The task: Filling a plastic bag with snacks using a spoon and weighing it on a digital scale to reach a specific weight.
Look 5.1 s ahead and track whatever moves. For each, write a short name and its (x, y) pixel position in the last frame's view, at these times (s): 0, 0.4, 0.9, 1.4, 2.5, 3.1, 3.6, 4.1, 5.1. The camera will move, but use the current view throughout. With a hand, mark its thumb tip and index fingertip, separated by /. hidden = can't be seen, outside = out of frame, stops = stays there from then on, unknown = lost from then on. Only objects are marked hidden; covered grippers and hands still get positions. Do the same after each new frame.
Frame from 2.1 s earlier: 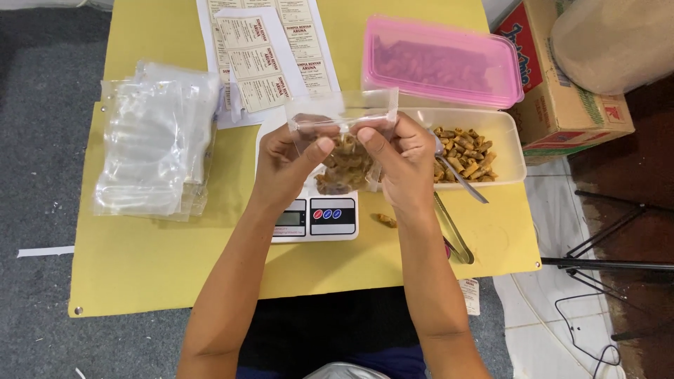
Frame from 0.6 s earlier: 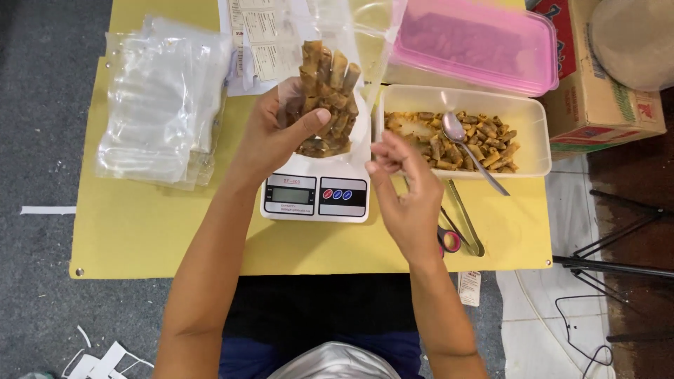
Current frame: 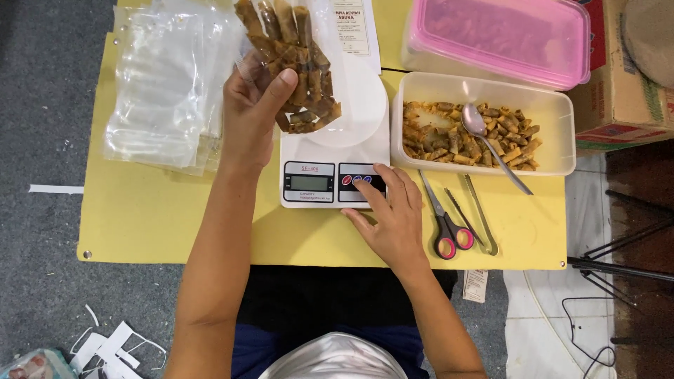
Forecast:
clear plastic bag of snacks: (295, 58) (304, 60) (301, 56) (303, 58) (342, 61) (341, 64) (336, 85) (335, 95) (336, 97)
left hand: (293, 73)/(287, 48) (307, 82)/(304, 67) (303, 76)/(300, 60) (307, 81)/(304, 61) (306, 97)/(305, 70) (301, 90)/(305, 70) (304, 96)/(302, 82) (302, 104)/(301, 90) (305, 101)/(297, 88)
right hand: (344, 206)/(358, 184) (331, 212)/(346, 181) (331, 204)/(350, 179) (324, 209)/(352, 171) (377, 125)/(375, 107) (378, 125)/(379, 101) (369, 138)/(369, 134) stops

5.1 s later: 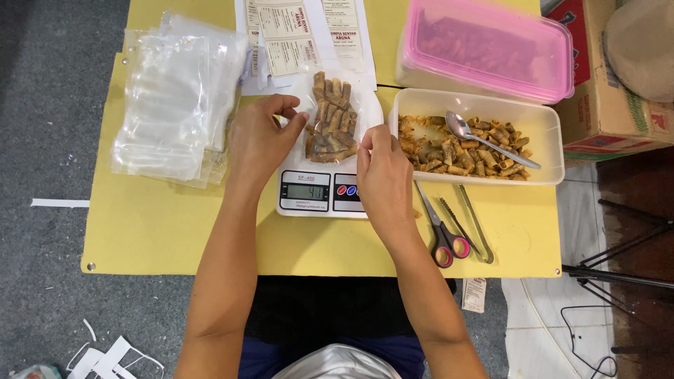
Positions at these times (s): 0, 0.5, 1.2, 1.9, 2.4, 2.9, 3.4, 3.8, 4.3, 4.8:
clear plastic bag of snacks: (334, 113) (334, 114) (334, 114) (334, 114) (334, 114) (331, 113) (332, 110) (341, 65) (337, 80) (386, 127)
left hand: (304, 116)/(297, 104) (301, 100)/(301, 94) (295, 93)/(305, 94) (287, 101)/(287, 85) (296, 106)/(290, 111) (296, 108)/(290, 118) (299, 114)/(295, 117) (290, 94)/(294, 96) (332, 122)/(340, 102) (354, 159)/(361, 131)
right hand: (367, 148)/(368, 148) (383, 134)/(392, 142) (412, 133)/(414, 137) (385, 137)/(390, 137) (369, 125)/(379, 122) (361, 128)/(368, 123) (363, 130)/(366, 123) (383, 108)/(387, 121) (373, 127)/(393, 128) (419, 115)/(425, 99)

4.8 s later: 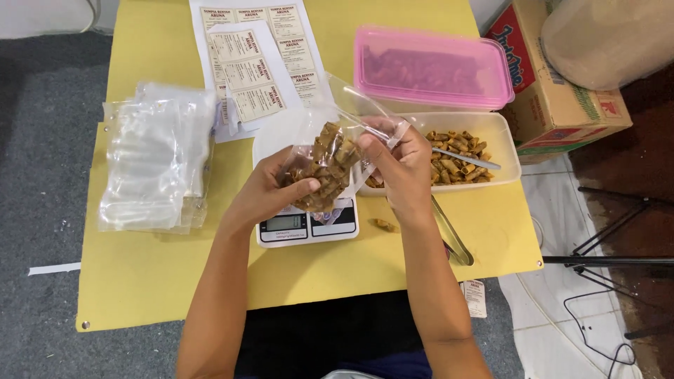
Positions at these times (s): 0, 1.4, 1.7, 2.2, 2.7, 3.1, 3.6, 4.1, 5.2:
clear plastic bag of snacks: (337, 154) (353, 141) (353, 142) (358, 149) (359, 152) (365, 156) (363, 154) stops
metal spoon: (455, 155) (455, 155) (455, 155) (455, 155) (455, 155) (455, 155) (455, 155) (448, 152) (443, 136)
left hand: (317, 186)/(320, 160) (333, 163)/(330, 109) (330, 162)/(331, 112) (335, 170)/(336, 114) (358, 185)/(344, 120) (353, 179)/(356, 131) (354, 173)/(352, 130) (348, 167)/(343, 123) (351, 165)/(347, 126)
right hand: (361, 140)/(366, 125) (374, 144)/(394, 129) (383, 143)/(390, 133) (396, 137)/(391, 136) (393, 140)/(389, 145) (393, 150)/(389, 155) (397, 143)/(391, 147) (477, 166)/(482, 156) (488, 115)/(488, 108)

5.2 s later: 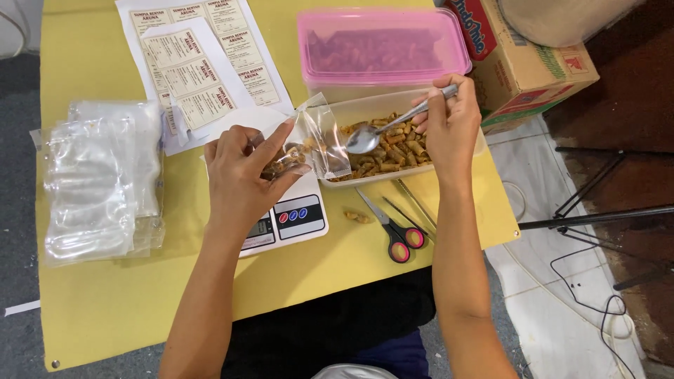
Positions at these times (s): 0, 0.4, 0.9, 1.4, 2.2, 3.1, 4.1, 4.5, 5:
metal spoon: (400, 119) (389, 121) (377, 127) (388, 122) (417, 100) (410, 101) (381, 104) (376, 107) (393, 93)
left hand: (302, 164)/(288, 124) (301, 165)/(287, 124) (299, 164)/(284, 122) (296, 163)/(279, 121) (302, 163)/(285, 125) (308, 174)/(292, 128) (314, 176)/(297, 131) (317, 175)/(301, 133) (312, 172)/(289, 125)
right hand: (438, 92)/(437, 85) (413, 97)/(410, 90) (403, 103)/(400, 97) (424, 98)/(424, 92) (466, 63)/(470, 62) (456, 67)/(459, 61) (421, 66)/(422, 59) (421, 67)/(423, 60) (461, 49)/(465, 49)

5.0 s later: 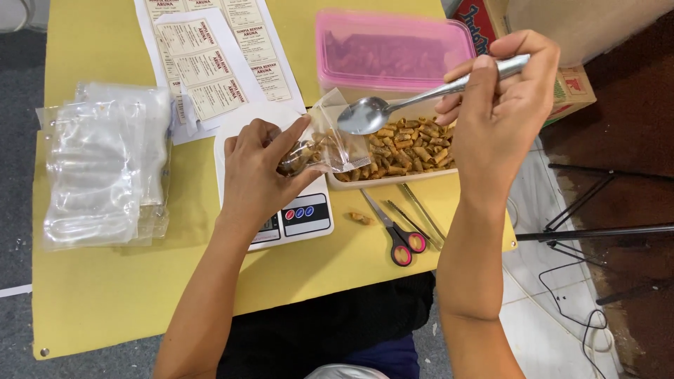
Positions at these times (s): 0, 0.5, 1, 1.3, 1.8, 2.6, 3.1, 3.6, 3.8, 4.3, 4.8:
metal spoon: (427, 95) (446, 97) (425, 124) (409, 130) (428, 120) (438, 99) (430, 104) (414, 107) (429, 106) (422, 107) (408, 118)
left hand: (325, 169)/(307, 121) (320, 167)/(301, 118) (322, 166)/(302, 119) (320, 166)/(302, 118) (320, 165)/(305, 119) (325, 169)/(308, 123) (328, 168)/(313, 124) (326, 168)/(308, 122) (329, 169)/(308, 120) (332, 172)/(304, 117) (337, 176)/(294, 108)
right hand: (491, 58)/(497, 58) (518, 64)/(527, 62) (455, 92)/(455, 83) (436, 104)/(435, 97) (469, 95)/(472, 87) (492, 73)/(496, 71) (484, 79)/(488, 78) (466, 76)/(467, 84) (495, 76)/(494, 87) (488, 89)/(492, 100) (470, 93)/(473, 107)

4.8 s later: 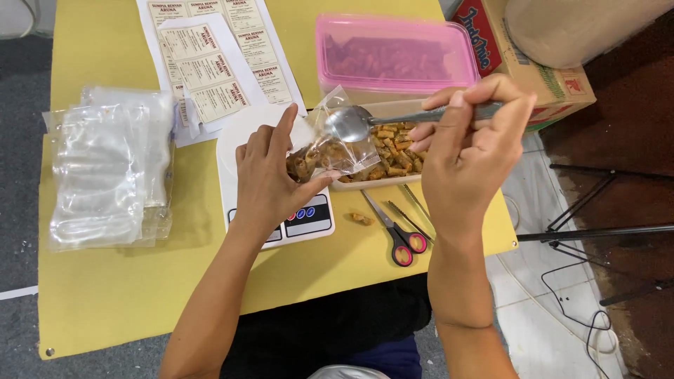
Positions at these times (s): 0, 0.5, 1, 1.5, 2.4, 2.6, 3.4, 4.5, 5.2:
clear plastic bag of snacks: (331, 144) (328, 139) (313, 133) (313, 131) (301, 125) (275, 125) (283, 135) (272, 147) (272, 152)
metal spoon: (405, 118) (423, 125) (468, 117) (408, 145) (391, 165) stops
left hand: (338, 176)/(294, 110) (337, 174)/(285, 110) (327, 170)/(273, 104) (322, 165)/(273, 102) (323, 167)/(260, 98) (310, 163)/(254, 104) (244, 130)/(255, 121) (300, 177)/(281, 148) (235, 145)/(266, 125)
right hand: (466, 93)/(469, 106) (488, 100)/(493, 107) (562, 109)/(566, 110) (419, 138)/(424, 142) (376, 182)/(382, 175) (287, 209)/(307, 147) (317, 159)/(300, 125) (299, 139)/(290, 126) (296, 137)/(297, 106)

